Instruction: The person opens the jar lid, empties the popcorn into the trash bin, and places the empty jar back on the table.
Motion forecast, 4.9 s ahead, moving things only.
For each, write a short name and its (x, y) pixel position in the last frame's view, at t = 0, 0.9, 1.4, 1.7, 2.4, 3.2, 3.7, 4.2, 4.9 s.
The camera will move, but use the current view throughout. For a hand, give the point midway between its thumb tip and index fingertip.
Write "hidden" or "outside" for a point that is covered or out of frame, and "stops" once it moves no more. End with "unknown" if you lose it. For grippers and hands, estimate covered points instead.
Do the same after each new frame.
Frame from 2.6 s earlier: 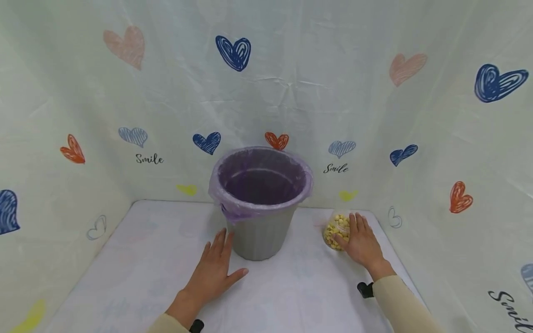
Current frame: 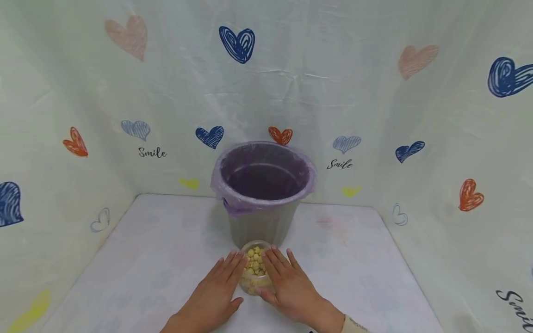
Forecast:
clear round jar lid: (257, 259) (257, 262) (273, 267) (270, 272) (267, 274) (264, 276) (262, 277) (262, 276) (264, 273)
yellow popcorn: (256, 265) (253, 268) (263, 269) (257, 272) (254, 274) (250, 277) stops
left hand: (241, 283) (240, 279) (260, 272) (255, 275) (254, 277) stops
right hand: (258, 275) (261, 284) (273, 282) (270, 276) (263, 278) (260, 280) (257, 280) (258, 281) (260, 276)

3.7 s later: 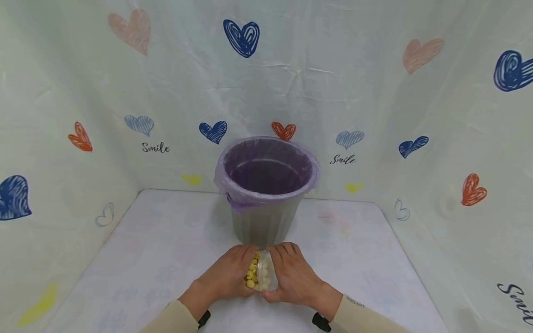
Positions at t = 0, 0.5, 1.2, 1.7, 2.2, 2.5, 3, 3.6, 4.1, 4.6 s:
clear round jar lid: (266, 271) (266, 270) (268, 267) (269, 264) (268, 264) (269, 262) stops
right hand: (261, 274) (262, 275) (264, 270) (264, 267) (265, 268) (265, 264) (266, 266) (266, 263) (267, 261) (268, 265)

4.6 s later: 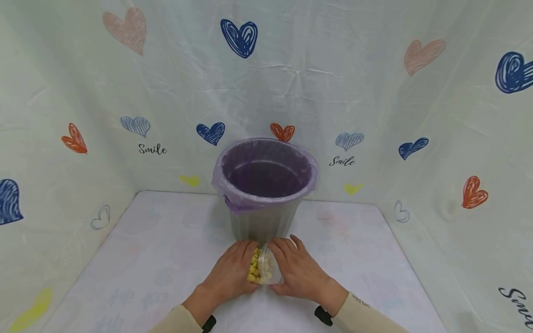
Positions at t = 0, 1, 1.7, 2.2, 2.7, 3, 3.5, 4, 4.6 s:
clear plastic jar: (255, 265) (254, 265) (254, 266) (254, 266) (255, 264) (256, 264) (250, 263) (247, 262) (224, 253)
clear round jar lid: (270, 264) (271, 264) (271, 265) (271, 265) (276, 264) (288, 257) (327, 249) (337, 250) (341, 250)
yellow popcorn: (255, 266) (254, 266) (254, 267) (254, 267) (255, 264) (256, 265) (250, 264) (247, 262) (224, 254)
left hand: (255, 267) (254, 267) (254, 268) (254, 268) (252, 265) (249, 265) (243, 265) (239, 264) (214, 256)
right hand: (267, 269) (267, 266) (265, 269) (266, 272) (271, 269) (284, 258) (326, 249) (337, 252) (338, 232)

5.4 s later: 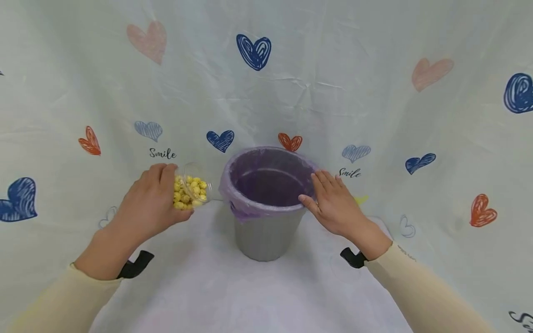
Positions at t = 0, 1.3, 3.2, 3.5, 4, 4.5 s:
clear plastic jar: (190, 190) (237, 164) (246, 165) (244, 166) (246, 165) (249, 167)
yellow popcorn: (190, 192) (238, 170) (248, 177) (243, 173) stops
left hand: (177, 192) (228, 162) (239, 156) stops

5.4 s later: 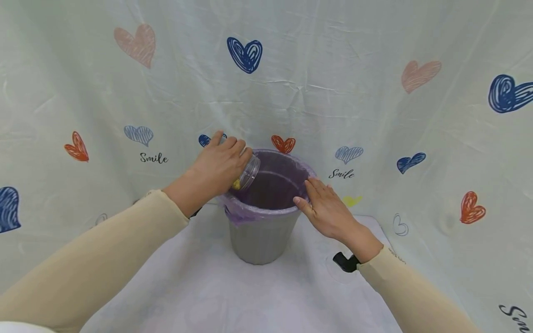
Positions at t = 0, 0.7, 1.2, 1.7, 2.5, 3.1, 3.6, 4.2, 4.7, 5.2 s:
clear plastic jar: (247, 171) (248, 173) (249, 174) (250, 175) (249, 178) (248, 175) (231, 163) (192, 203) (202, 234) (208, 244)
yellow popcorn: (236, 184) (237, 186) (239, 187) (249, 190) hidden hidden hidden hidden hidden hidden
left hand: (234, 162) (236, 165) (239, 165) (241, 165) (242, 167) (237, 168) (221, 161) (182, 208) (193, 241) (198, 250)

